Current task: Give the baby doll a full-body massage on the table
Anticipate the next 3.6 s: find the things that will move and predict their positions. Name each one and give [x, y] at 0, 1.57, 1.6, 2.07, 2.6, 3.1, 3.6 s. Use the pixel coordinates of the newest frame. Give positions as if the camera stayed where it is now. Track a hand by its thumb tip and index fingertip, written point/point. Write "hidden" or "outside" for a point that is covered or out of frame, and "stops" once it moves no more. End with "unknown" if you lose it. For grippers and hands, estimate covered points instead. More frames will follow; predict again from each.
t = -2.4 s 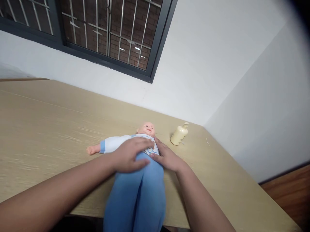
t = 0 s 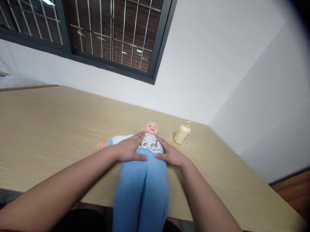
left hand: [147, 160]/[147, 134] [160, 182]/[169, 151] [161, 184]/[170, 153] [145, 161]/[143, 133] [144, 159]/[148, 139] [145, 153]/[143, 132] [135, 140]/[137, 134]
right hand: [155, 156]/[154, 135] [151, 159]/[152, 140] [151, 159]/[152, 141] [152, 159]/[153, 138] [123, 182]/[128, 143] [158, 150]/[156, 139] [165, 158]/[164, 149]

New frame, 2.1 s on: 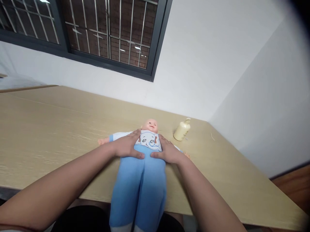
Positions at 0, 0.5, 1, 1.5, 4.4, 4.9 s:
baby doll in white top and blue pants: [145, 157] [146, 156] [145, 154] [146, 153] [145, 149] [146, 149]
left hand: [144, 158]/[142, 130] [143, 156]/[147, 136] [144, 150]/[142, 130] [133, 138]/[136, 132] unknown
right hand: [150, 156]/[152, 135] [121, 179]/[126, 141] [157, 147]/[155, 136] [164, 155]/[163, 146] [183, 143]/[184, 148] [185, 149]/[183, 146]

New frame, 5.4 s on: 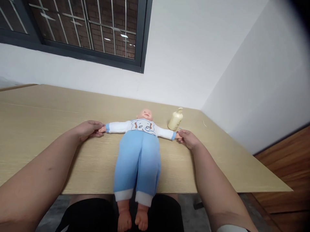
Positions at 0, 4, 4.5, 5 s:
right hand: [176, 132]/[178, 135] [174, 133]/[176, 134] [177, 135]/[176, 129] [174, 134]/[175, 133]

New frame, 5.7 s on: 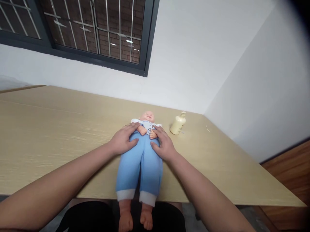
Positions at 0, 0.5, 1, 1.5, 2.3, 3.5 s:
left hand: [137, 139]/[139, 124] [120, 122]/[116, 124] unknown
right hand: [153, 143]/[152, 129] [174, 129]/[175, 127] [169, 130]/[169, 127] [150, 149]/[150, 132] [171, 130]/[169, 127] [169, 133]/[165, 126]

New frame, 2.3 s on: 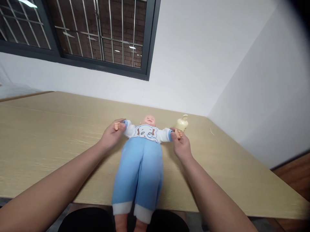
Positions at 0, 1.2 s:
left hand: [126, 126]/[126, 121] [135, 140]/[135, 124]

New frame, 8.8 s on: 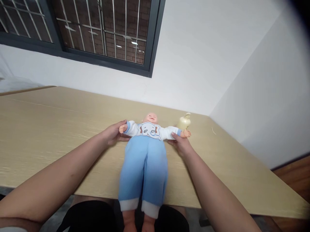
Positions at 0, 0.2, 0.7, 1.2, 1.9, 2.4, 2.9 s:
baby doll in white top and blue pants: [147, 147] [148, 147] [153, 147] [156, 147] [158, 144] [156, 143] [155, 144]
right hand: [171, 133]/[170, 128] [174, 132]/[173, 129] [176, 133]/[177, 129] [176, 132]/[178, 129] [180, 130]/[189, 125] [162, 141]/[161, 128] [185, 128]/[188, 125]

